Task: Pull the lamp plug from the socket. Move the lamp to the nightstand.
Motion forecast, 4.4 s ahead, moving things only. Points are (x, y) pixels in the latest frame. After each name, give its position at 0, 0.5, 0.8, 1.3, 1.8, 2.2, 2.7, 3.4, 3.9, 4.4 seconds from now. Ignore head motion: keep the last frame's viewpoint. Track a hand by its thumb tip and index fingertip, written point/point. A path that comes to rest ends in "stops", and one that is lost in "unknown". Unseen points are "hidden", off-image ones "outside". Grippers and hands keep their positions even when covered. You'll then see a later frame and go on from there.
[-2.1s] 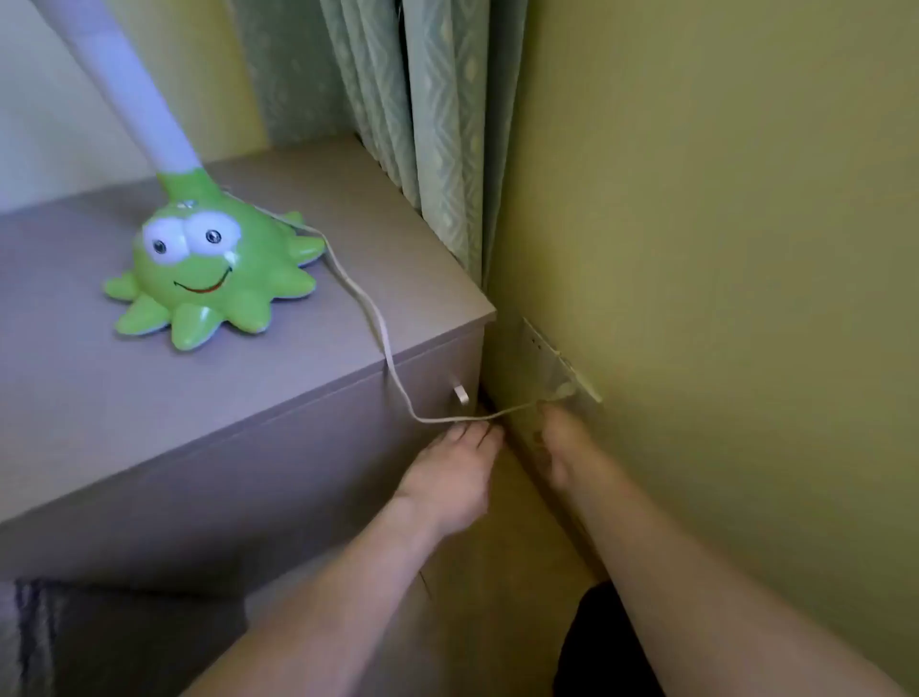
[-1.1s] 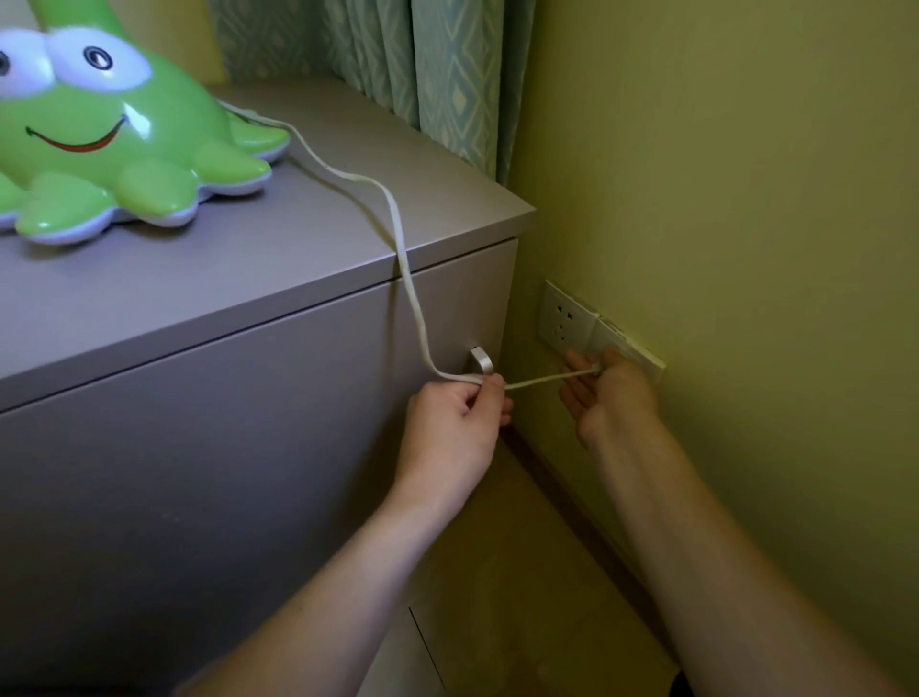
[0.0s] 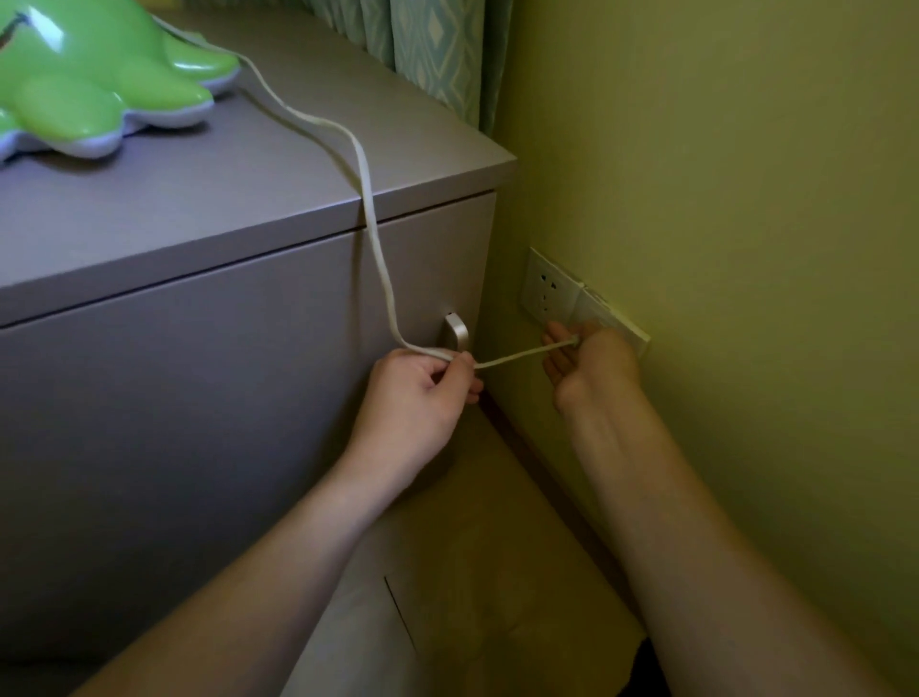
green octopus desk lamp: (65, 58) (65, 58) (65, 58) (65, 58) (65, 58) (65, 58) (65, 58) (65, 58) (90, 84) outside
white lamp plug with cord: (586, 339) (587, 340) (587, 339) (584, 336) (572, 345) (588, 349) hidden hidden outside hidden
left hand: (465, 349)/(486, 376) (464, 348)/(482, 385) (467, 349)/(483, 382) (462, 352)/(463, 396) (443, 350)/(462, 383) (428, 366)/(453, 406) unknown

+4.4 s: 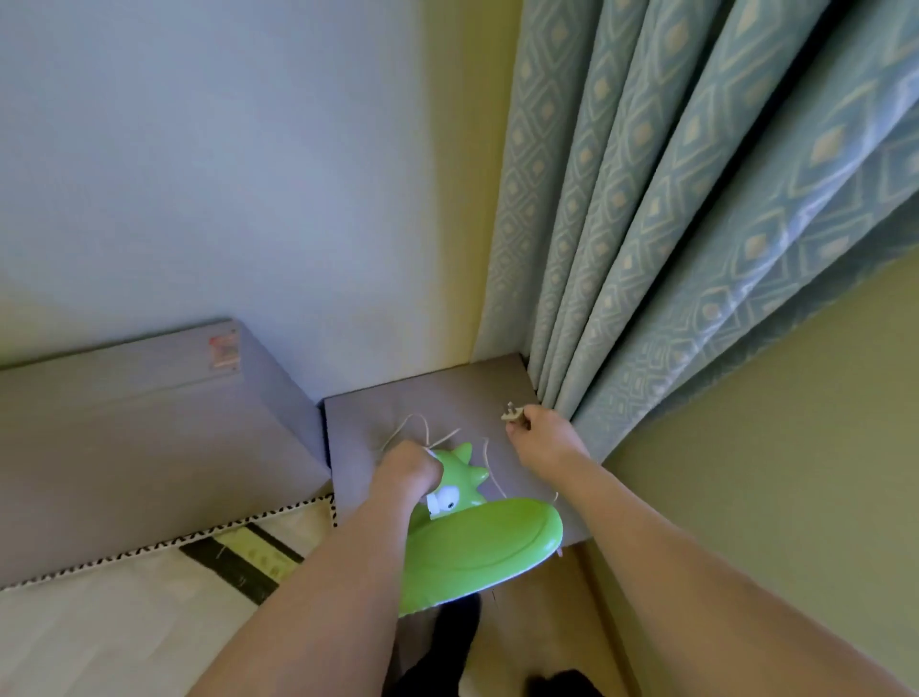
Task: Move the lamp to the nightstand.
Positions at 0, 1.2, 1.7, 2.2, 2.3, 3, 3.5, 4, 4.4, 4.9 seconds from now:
green octopus desk lamp: (448, 506) outside outside hidden hidden hidden hidden hidden hidden hidden

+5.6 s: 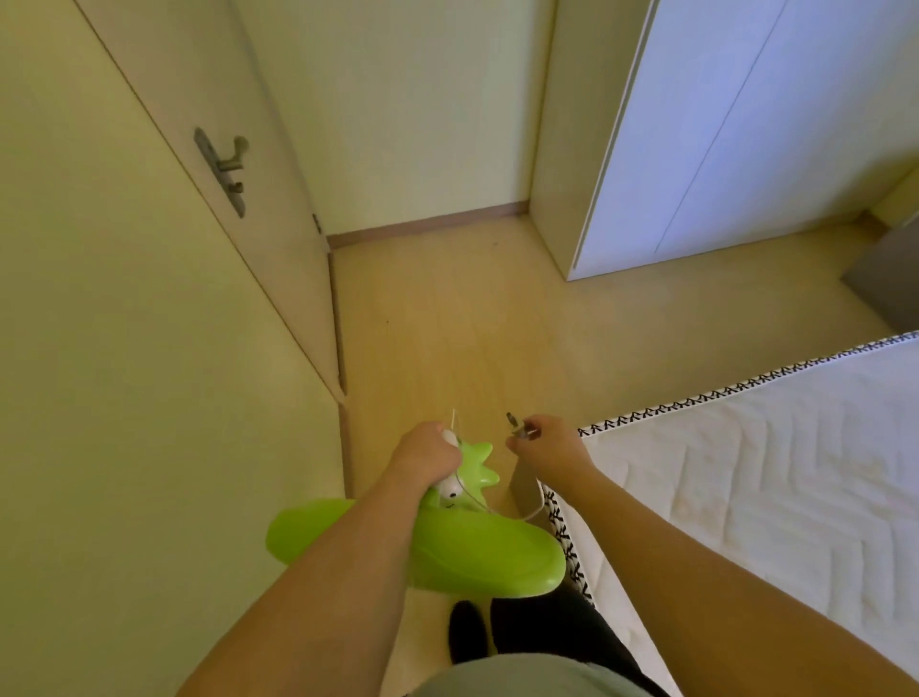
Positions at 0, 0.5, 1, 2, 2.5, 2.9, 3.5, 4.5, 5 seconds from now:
green octopus desk lamp: (451, 506) (428, 345) (459, 260) (688, 200) (787, 189) (869, 161) outside outside outside
white lamp plug with cord: (518, 428) (478, 264) (515, 188) (775, 154) outside outside outside outside outside
left hand: (453, 458)/(447, 437) (430, 276)/(426, 267) (470, 188)/(471, 188) (734, 132)/(740, 138) (846, 121)/(853, 126) outside outside outside outside
right hand: (511, 441)/(515, 444) (470, 268)/(476, 269) (505, 186)/(512, 192) (761, 155)/(762, 156) (917, 129)/(911, 131) outside outside outside outside

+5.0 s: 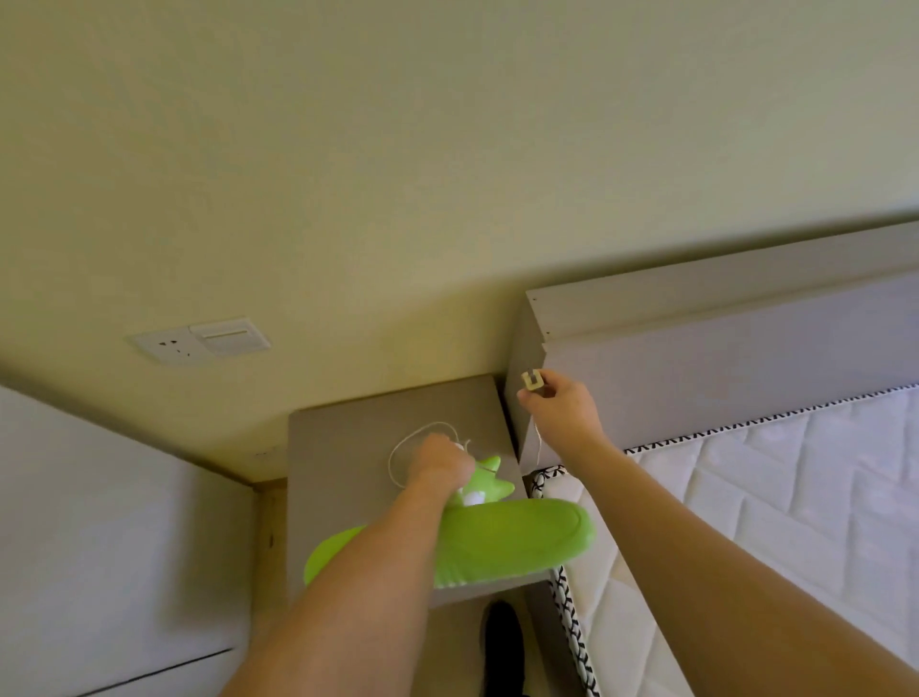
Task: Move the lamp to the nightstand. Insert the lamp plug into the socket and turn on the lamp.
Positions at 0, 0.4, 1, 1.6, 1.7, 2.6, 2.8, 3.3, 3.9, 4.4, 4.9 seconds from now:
green octopus desk lamp: (471, 500) (472, 488) (445, 502) stops
white lamp plug with cord: (533, 381) (534, 371) (381, 352) (279, 434) (295, 448) (300, 492) (300, 492) (300, 492) (298, 489) (209, 471) (269, 472)
left hand: (460, 456)/(454, 451) (463, 446)/(453, 450) (305, 464)/(314, 467) (244, 507)/(257, 516) (259, 503)/(274, 503) (202, 532)/(215, 528) (197, 534)/(211, 528) (258, 495)/(263, 502) (303, 474)/(296, 485) (213, 465)/(226, 464) (267, 467)/(273, 465)
right hand: (522, 391)/(517, 388) (525, 379)/(518, 381) (375, 365)/(376, 375) (280, 445)/(284, 453) (293, 456)/(304, 461) (265, 527)/(285, 502) (258, 544)/(282, 516) (318, 500)/(328, 477) (318, 450)/(325, 428) (288, 471)/(297, 449) (267, 477)/(269, 455)

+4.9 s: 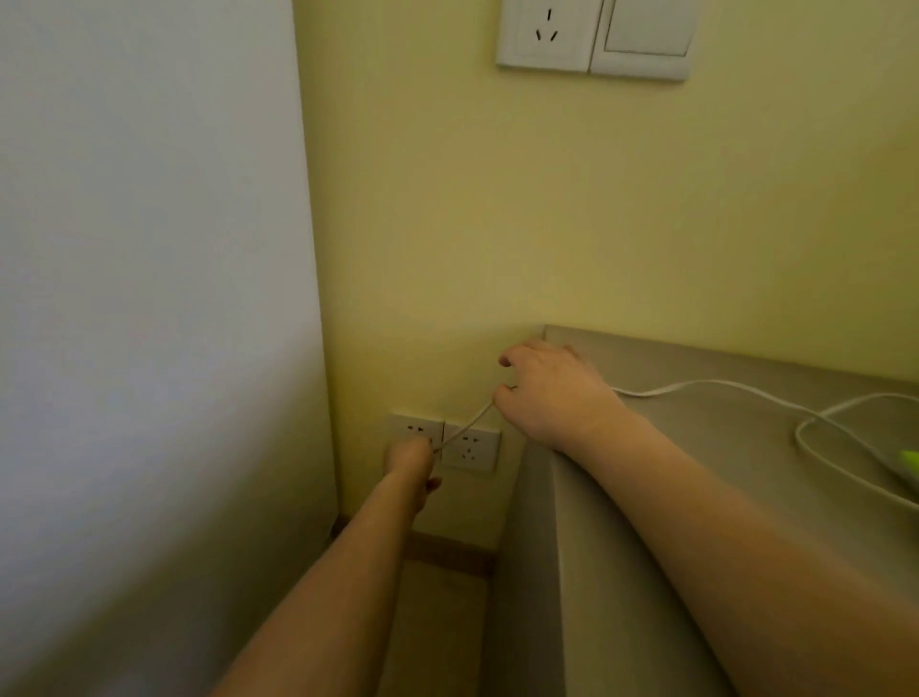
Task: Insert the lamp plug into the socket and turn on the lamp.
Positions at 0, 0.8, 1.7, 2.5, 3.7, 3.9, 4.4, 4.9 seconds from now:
white lamp plug with cord: (425, 453) (413, 442) (417, 439) (416, 432) (416, 438) (415, 439) (419, 435) (500, 435)
left hand: (423, 445)/(432, 448) (405, 444)/(422, 451) (413, 442)/(423, 442) (406, 440)/(422, 437) (405, 436)/(423, 433) (405, 440)/(421, 434) (409, 440)/(423, 437) (462, 334)/(448, 332)
right hand: (502, 383)/(503, 361) (507, 388)/(510, 375) (503, 392)/(510, 359) (502, 393)/(508, 361) (504, 387)/(509, 356) (503, 387)/(509, 357) (506, 377)/(519, 342) (623, 372)/(631, 324)

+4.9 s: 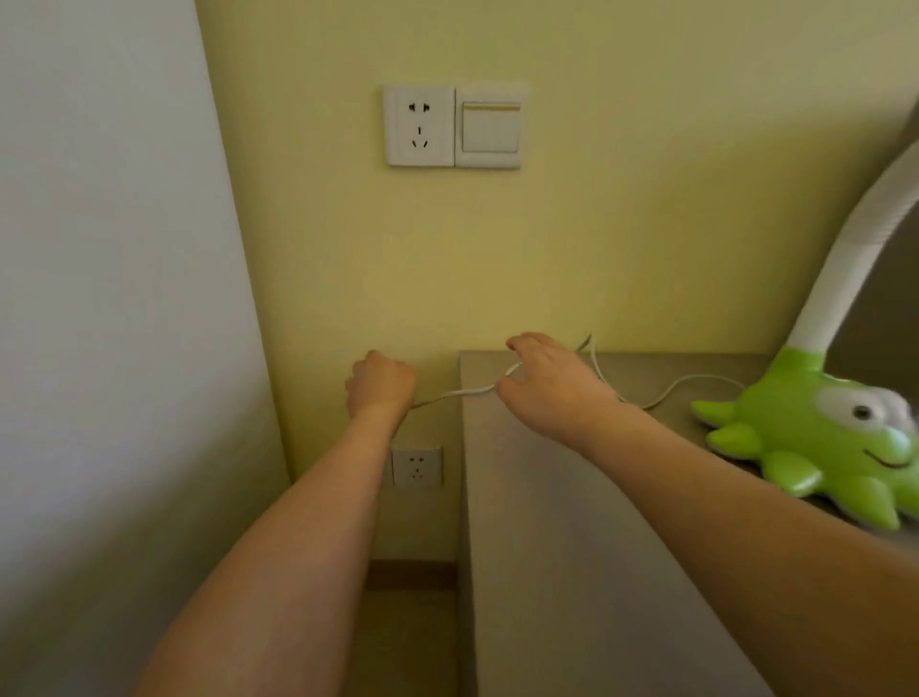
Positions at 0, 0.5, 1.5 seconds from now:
left hand: (392, 368)/(382, 368) (628, 275)/(602, 270) (766, 333)/(719, 314)
right hand: (504, 375)/(509, 341) (758, 355)/(746, 307) (824, 436)/(837, 388)

